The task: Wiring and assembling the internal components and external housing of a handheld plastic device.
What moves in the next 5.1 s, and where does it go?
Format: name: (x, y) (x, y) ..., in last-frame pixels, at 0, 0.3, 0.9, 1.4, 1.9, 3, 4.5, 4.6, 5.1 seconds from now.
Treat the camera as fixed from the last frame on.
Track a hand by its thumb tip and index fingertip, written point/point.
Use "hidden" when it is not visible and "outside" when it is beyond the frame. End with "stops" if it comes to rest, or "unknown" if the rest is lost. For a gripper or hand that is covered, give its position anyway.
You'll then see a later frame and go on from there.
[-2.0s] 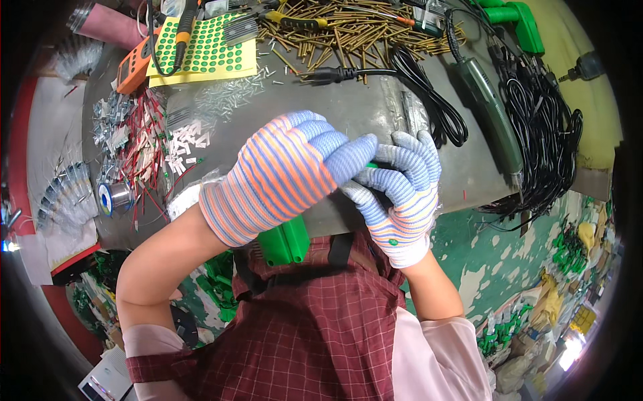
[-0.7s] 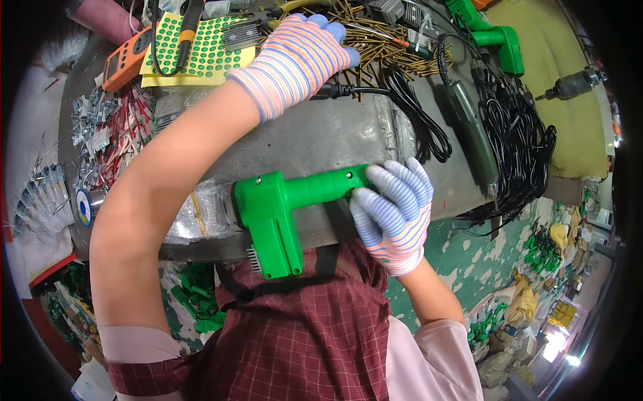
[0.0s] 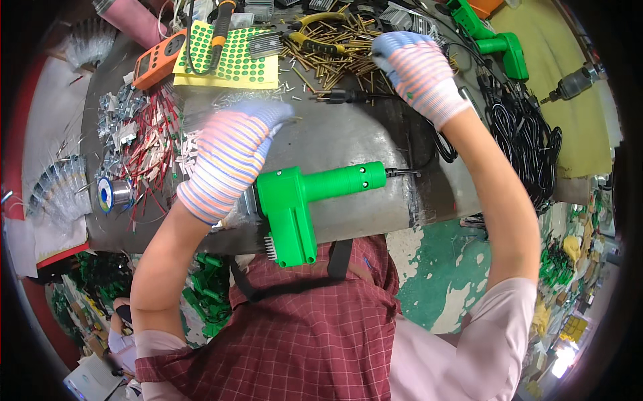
green plastic handheld device: (291, 196) (291, 196) (291, 196) (291, 196) (294, 222) (310, 192) (307, 194) (306, 196) (299, 192)
dark green electric screwdriver: (476, 136) (476, 136) (476, 136) (476, 136) (476, 136) (481, 111) (471, 210) (468, 208) (433, 223)
long brass screw: (293, 119) (283, 136) (285, 140) (303, 156) hidden hidden hidden hidden hidden
left hand: (269, 128)/(278, 116) (277, 124)/(289, 115) (264, 142)/(280, 128) (303, 155)/(313, 134) (318, 185)/(333, 165) (345, 200)/(343, 161) (351, 200)/(344, 174) (351, 196)/(345, 173) (348, 191)/(348, 158)
right hand: (383, 66)/(377, 50) (379, 178)/(390, 158) (339, 230)/(342, 214) (331, 225)/(333, 210) (328, 213)/(333, 198) (481, 142)/(496, 116) (445, 196)/(419, 173) (441, 190)/(416, 164) (386, 197)/(380, 177)

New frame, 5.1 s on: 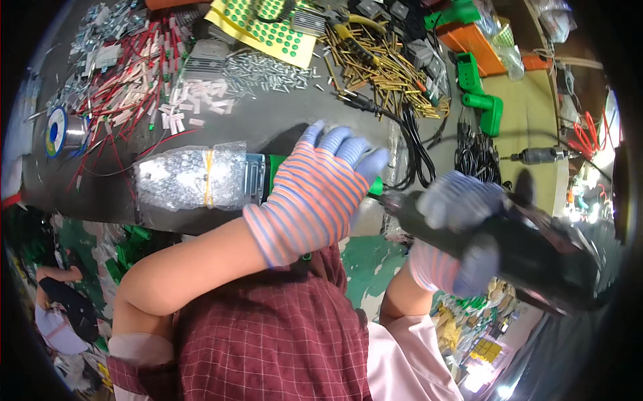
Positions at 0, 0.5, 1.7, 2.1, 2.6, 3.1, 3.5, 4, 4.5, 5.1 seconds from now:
green plastic handheld device: (301, 183) (306, 188) (305, 165) (307, 159) (304, 160) (306, 161) (303, 164) (303, 164) (308, 162) (296, 205)
dark green electric screwdriver: (494, 246) (458, 184) (490, 239) (457, 297) (439, 296) (436, 288) (450, 330) (398, 313) (402, 300) (434, 194)
left hand: (350, 194)/(359, 164) (291, 257)/(296, 234) (291, 223)/(305, 202) (270, 200)/(309, 182) (272, 171)/(280, 116) (275, 172)/(282, 116) (275, 168)/(282, 113) (279, 171)/(287, 118) (277, 170)/(283, 112) (271, 232)/(266, 167)
right hand: (472, 224)/(441, 203) (414, 245)/(385, 167) (417, 230)/(386, 164) (408, 312)/(441, 215) (379, 285)/(415, 225) (363, 278)/(383, 219) (409, 351)/(435, 281) (336, 311)/(343, 265) (306, 323)/(346, 173) (486, 188)/(469, 170)

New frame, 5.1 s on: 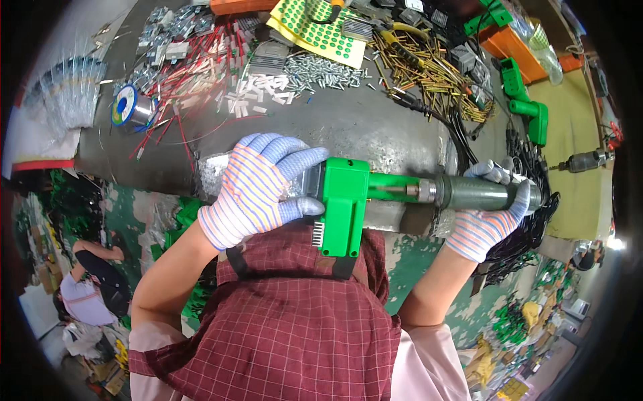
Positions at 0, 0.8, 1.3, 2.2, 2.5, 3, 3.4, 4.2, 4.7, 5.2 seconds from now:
green plastic handheld device: (345, 190) (342, 190) (343, 189) (332, 186) (334, 186) (337, 185) (337, 185) (328, 183) stops
dark green electric screwdriver: (480, 193) (464, 183) (467, 180) (462, 216) (460, 211) (461, 211) (462, 205) (468, 182) (461, 185) (472, 191)
left hand: (319, 215)/(319, 153) (315, 216)/(319, 159) (319, 218)/(318, 156) (309, 207)/(306, 152) (309, 206)/(309, 152) (313, 204)/(309, 151) (313, 206)/(310, 153) (304, 200)/(301, 155) (306, 201)/(303, 156) (308, 207)/(306, 151)
right hand: (529, 183)/(512, 167) (503, 169)/(496, 157) (504, 168)/(498, 160) (510, 212)/(500, 195) (502, 207)/(494, 191) (503, 207)/(497, 186) (511, 200)/(498, 179) (525, 213)/(514, 171) (498, 176)/(492, 165) (528, 213)/(511, 168)

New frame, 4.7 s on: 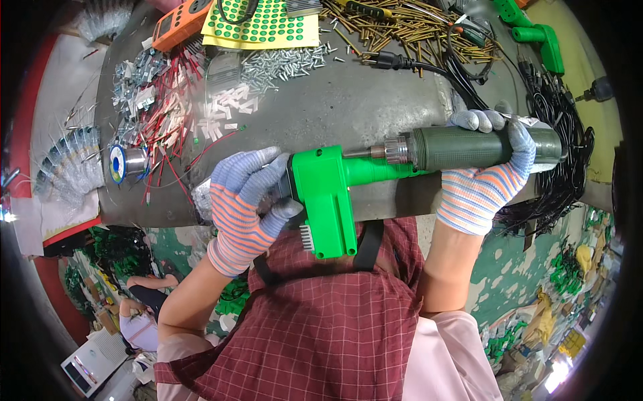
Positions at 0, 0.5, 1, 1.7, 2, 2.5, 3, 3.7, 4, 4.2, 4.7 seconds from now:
green plastic handheld device: (321, 180) (322, 180) (321, 179) (320, 180) (329, 179) (344, 206) (346, 209) (339, 211) (330, 186) (323, 188) (318, 185)
dark green electric screwdriver: (476, 147) (493, 150) (486, 166) (476, 172) (483, 165) (494, 165) (484, 161) (485, 169) (507, 155) (510, 173) (480, 157)
left hand: (302, 205)/(284, 160) (305, 212)/(285, 156) (302, 207)/(280, 153) (302, 207)/(285, 152) (291, 206)/(289, 148) (297, 228)/(307, 177) (300, 223)/(317, 181) (301, 226)/(312, 177) (287, 194)/(306, 161) (291, 218)/(295, 159) (298, 211)/(282, 157)
right hand: (519, 127)/(509, 113) (565, 167)/(534, 112) (549, 186)/(524, 124) (542, 164)/(518, 127) (540, 148)/(518, 116) (535, 134)/(505, 109) (523, 129)/(509, 135) (529, 136)/(515, 135) (565, 142)/(527, 103) (571, 166)/(541, 122) (541, 144)/(510, 115)

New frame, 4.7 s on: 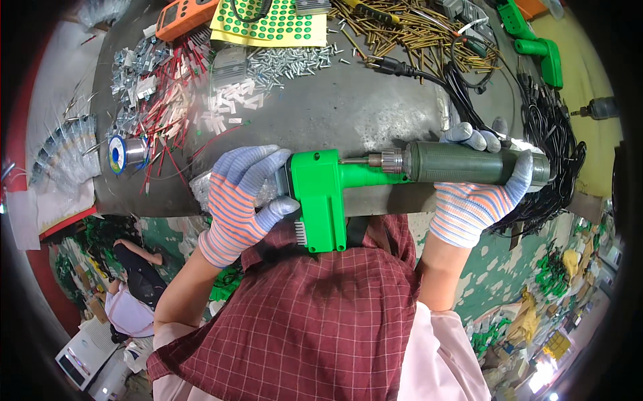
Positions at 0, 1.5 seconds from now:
dark green electric screwdriver: (470, 164) (515, 127)
yellow sheet of green stickers: (269, 22) (243, 39)
left hand: (297, 205)/(284, 153) (202, 63)/(207, 62)
right hand: (529, 158)/(502, 128) (516, 137)/(532, 119)

